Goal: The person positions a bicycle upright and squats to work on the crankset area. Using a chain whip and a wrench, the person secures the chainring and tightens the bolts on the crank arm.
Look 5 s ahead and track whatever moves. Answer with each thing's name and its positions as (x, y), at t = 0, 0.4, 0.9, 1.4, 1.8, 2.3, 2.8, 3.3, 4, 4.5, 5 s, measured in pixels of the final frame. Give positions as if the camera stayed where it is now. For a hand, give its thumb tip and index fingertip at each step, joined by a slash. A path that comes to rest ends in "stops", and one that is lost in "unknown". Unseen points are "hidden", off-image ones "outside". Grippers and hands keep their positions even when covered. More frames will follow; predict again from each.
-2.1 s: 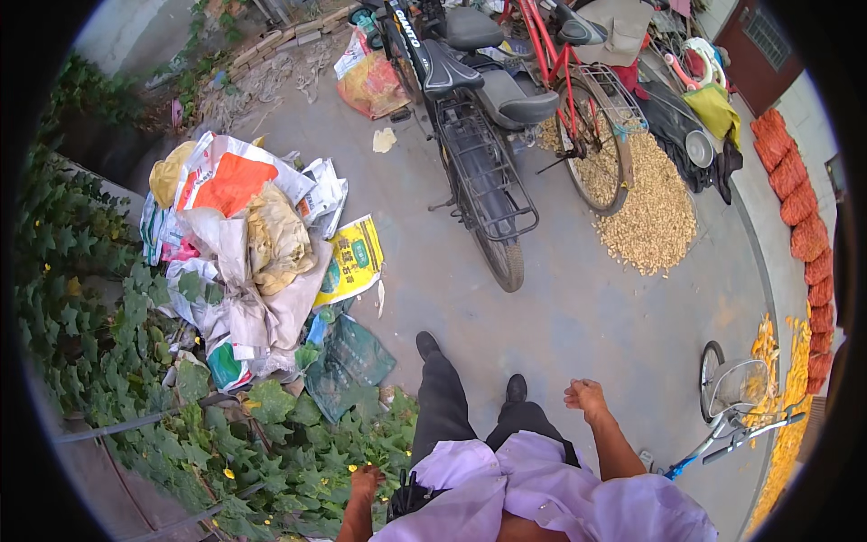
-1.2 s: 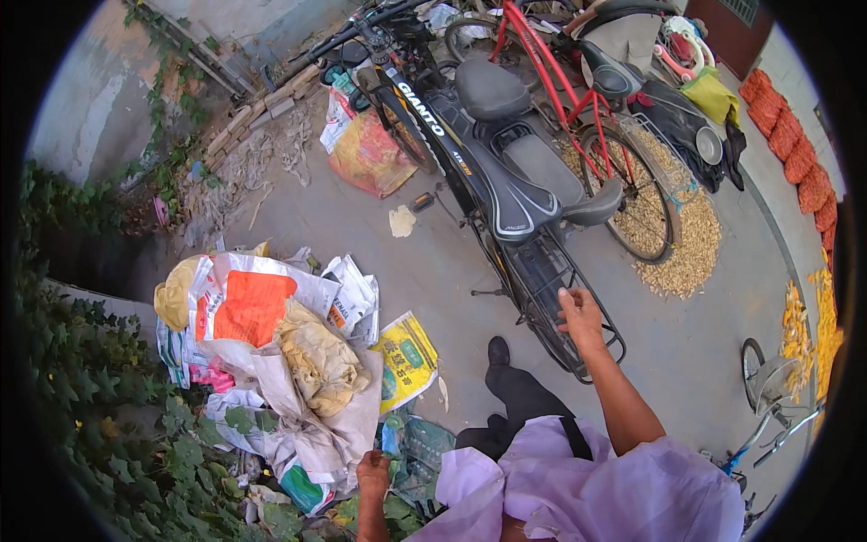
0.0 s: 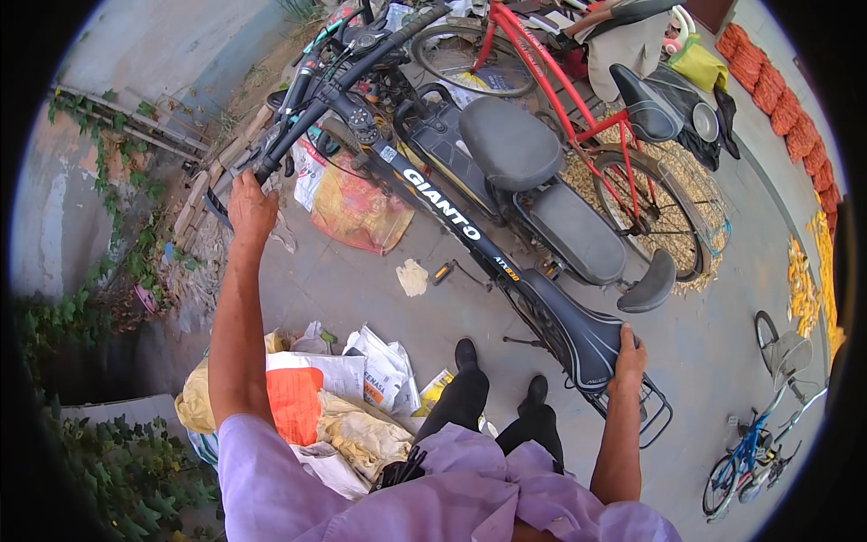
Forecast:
black Giant mountain bicycle: (482, 248) (477, 253) (480, 259) (476, 270) (489, 279) (503, 292) (504, 305) (498, 295) (531, 336) (551, 348) (582, 357)
left hand: (272, 194)/(250, 172) (261, 182)/(249, 177) (257, 180)/(247, 182) (251, 191)/(245, 188) (269, 207)/(265, 198) (288, 213)/(279, 208) (291, 230)/(280, 232) (308, 231)/(298, 235) (338, 242)/(323, 241) (364, 264)/(347, 253) (433, 268)/(417, 249)
right hand: (627, 325)/(627, 335) (626, 331)/(630, 346) (629, 331)/(635, 346) (628, 340)/(637, 355) (634, 346)/(643, 360) (655, 358)/(660, 370) (661, 373)/(654, 395) (658, 376)/(639, 384) (679, 439)/(658, 448) (686, 459)/(670, 469) (702, 452)/(690, 467)

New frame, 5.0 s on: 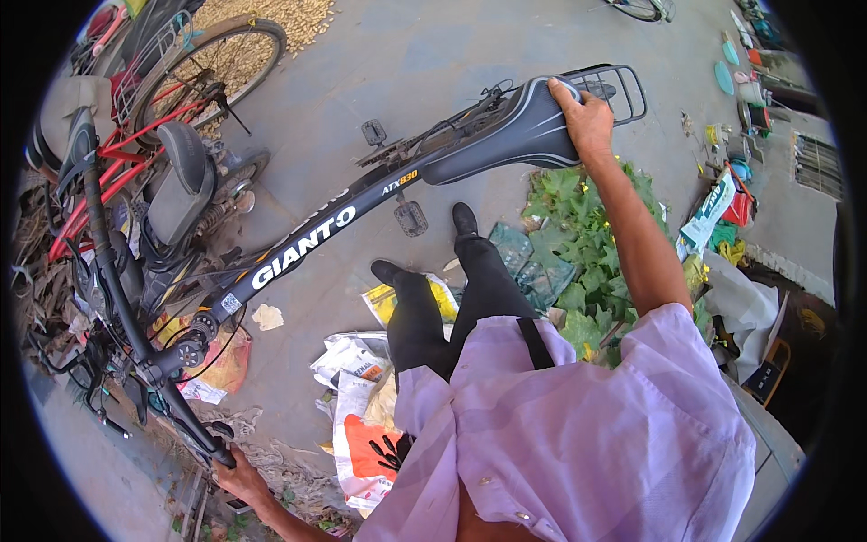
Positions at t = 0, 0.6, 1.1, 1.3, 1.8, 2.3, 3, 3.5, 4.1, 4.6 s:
black Giant mountain bicycle: (373, 196) (464, 132) (499, 95) (500, 83) (535, 66) (558, 47) (550, 31) (548, 24) stops
left hand: (230, 446)/(221, 450) (238, 425)/(224, 427) (248, 375)/(211, 390) (267, 362)/(227, 368) (350, 317)/(322, 337) (372, 277)/(314, 312) (364, 264)/(335, 277) (409, 239)/(389, 257) (433, 231)/(413, 245) (441, 225)/(427, 247)
right hand: (551, 84)/(573, 97) (583, 49)/(594, 71) (582, 26)/(591, 48) (581, 18)/(591, 39) (589, 10)/(595, 28) (606, 1)/(610, 18) outside/(605, 5) outside outside outside

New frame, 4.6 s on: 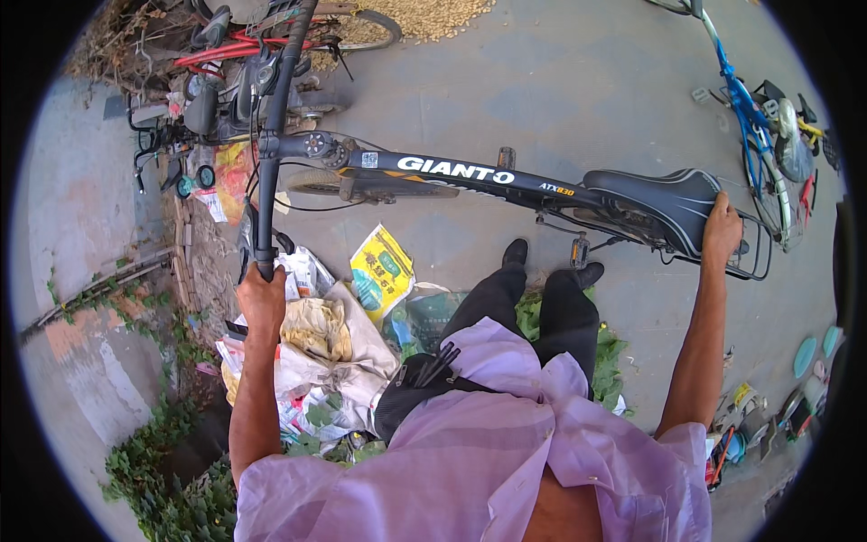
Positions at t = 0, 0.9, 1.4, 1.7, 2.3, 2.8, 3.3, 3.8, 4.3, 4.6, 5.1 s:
black Giant mountain bicycle: (526, 183) (559, 193) (569, 192) (578, 194) (588, 194) (577, 192) (578, 193) (629, 222) (732, 250) (777, 283) (792, 300)
left hand: (278, 269)/(267, 272) (279, 277)/(271, 278) (289, 276)/(279, 280) (309, 289)/(299, 292) (336, 304)/(332, 315) (334, 313)/(323, 319) (345, 310)/(338, 326) (379, 299)/(372, 313) (410, 244)/(386, 233) (541, 281)/(522, 254) (606, 281)/(583, 252)
right hand: (723, 191)/(721, 205) (710, 184)/(701, 201) (723, 199)/(715, 216) (730, 213)/(721, 229) (725, 242)/(719, 246) (717, 275)/(725, 266) (716, 271)/(722, 269) (728, 324)/(733, 326) (775, 335)/(780, 333) (807, 340)/(799, 342) (815, 333)/(810, 339)

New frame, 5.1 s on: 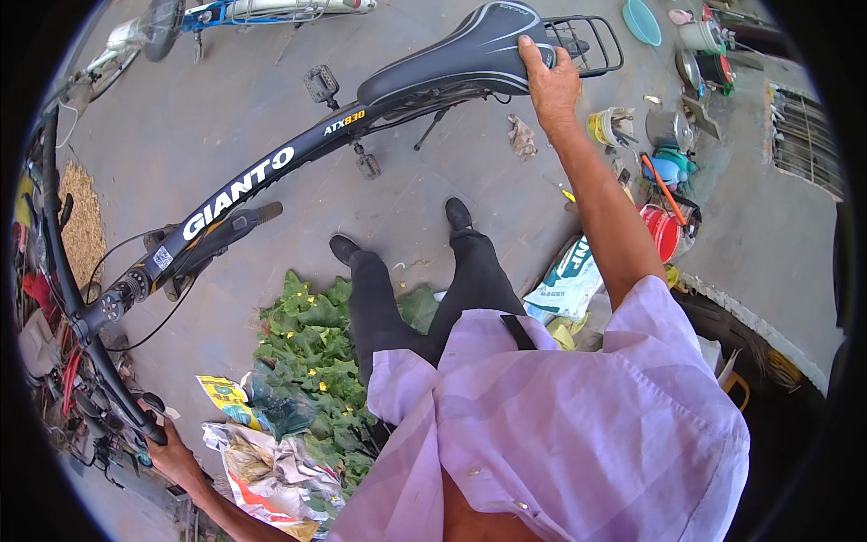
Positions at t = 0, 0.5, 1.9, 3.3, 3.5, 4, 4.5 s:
black Giant mountain bicycle: (322, 135) (349, 123) (380, 138) (364, 134) (366, 127) (367, 117) (374, 107)
left hand: (163, 419)/(152, 416) (164, 418)/(153, 418) (212, 425)/(214, 430) (265, 413)/(268, 423) (290, 404)/(293, 412) (326, 378)/(332, 387) (336, 366)/(341, 374)
right hand: (521, 41)/(541, 51) (512, 37)/(533, 42) (559, 27)/(571, 32) (589, 4)/(595, 14) (591, 2)/(596, 12) (582, 2)/(591, 13) outside/(602, 15)

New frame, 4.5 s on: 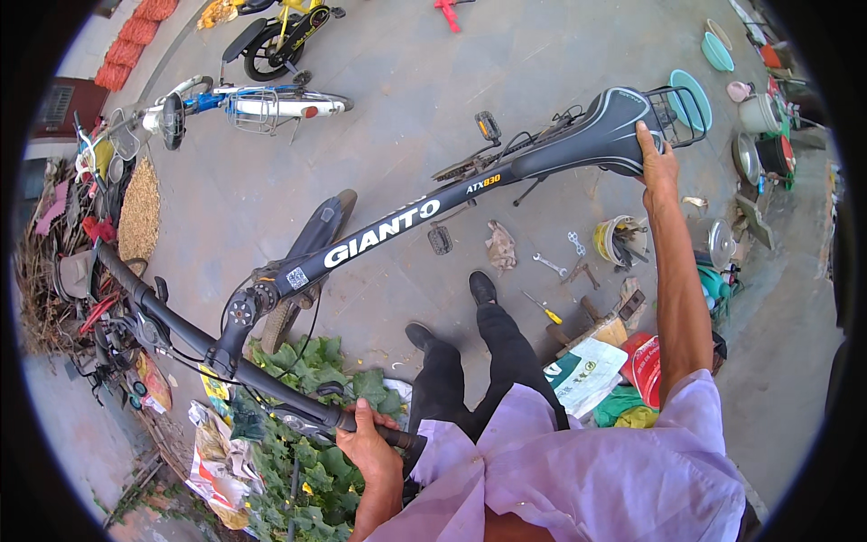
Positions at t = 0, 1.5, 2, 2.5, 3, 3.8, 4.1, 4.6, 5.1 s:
black Giant mountain bicycle: (457, 198) (345, 254) (338, 241) (358, 241) (360, 239) (364, 262) (364, 264) (369, 251) (327, 210)
left hand: (360, 400)/(361, 410) (198, 420)/(194, 419) (186, 398)/(187, 403) (197, 390)/(200, 398) (198, 385)/(201, 394) (241, 395)/(240, 405) (232, 388)/(230, 399) (212, 381)/(215, 391) (204, 384)/(208, 392)
right hand: (638, 124)/(657, 139) (489, 188)/(513, 194) (443, 177)/(464, 178) (444, 167)/(462, 187) (447, 163)/(462, 181) (468, 183)/(483, 190) (466, 175)/(486, 196) (460, 163)/(482, 168) (539, 365)/(548, 365)

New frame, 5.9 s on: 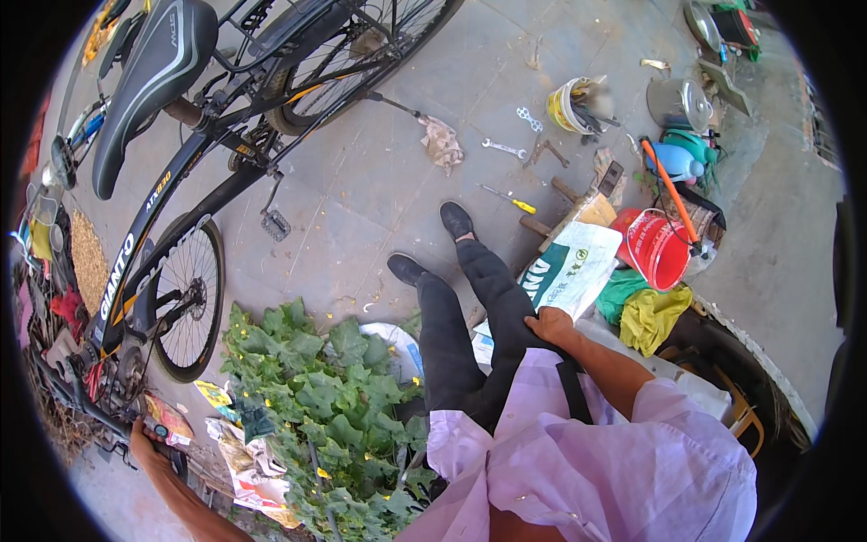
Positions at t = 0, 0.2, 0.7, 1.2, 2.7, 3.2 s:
black Giant mountain bicycle: (183, 183) (183, 181) (183, 182) (182, 184) (119, 296) (113, 322)
left hand: (136, 416)/(140, 426) (138, 417)/(142, 429) (137, 416)/(143, 430) (137, 416)/(142, 428) (125, 430)/(127, 437) (126, 443)/(128, 448)
right hand: (525, 319)/(540, 321) (525, 318)/(540, 319) (524, 314)/(538, 314) (523, 311)/(537, 312) (154, 34)/outside (135, 66)/(201, 14)

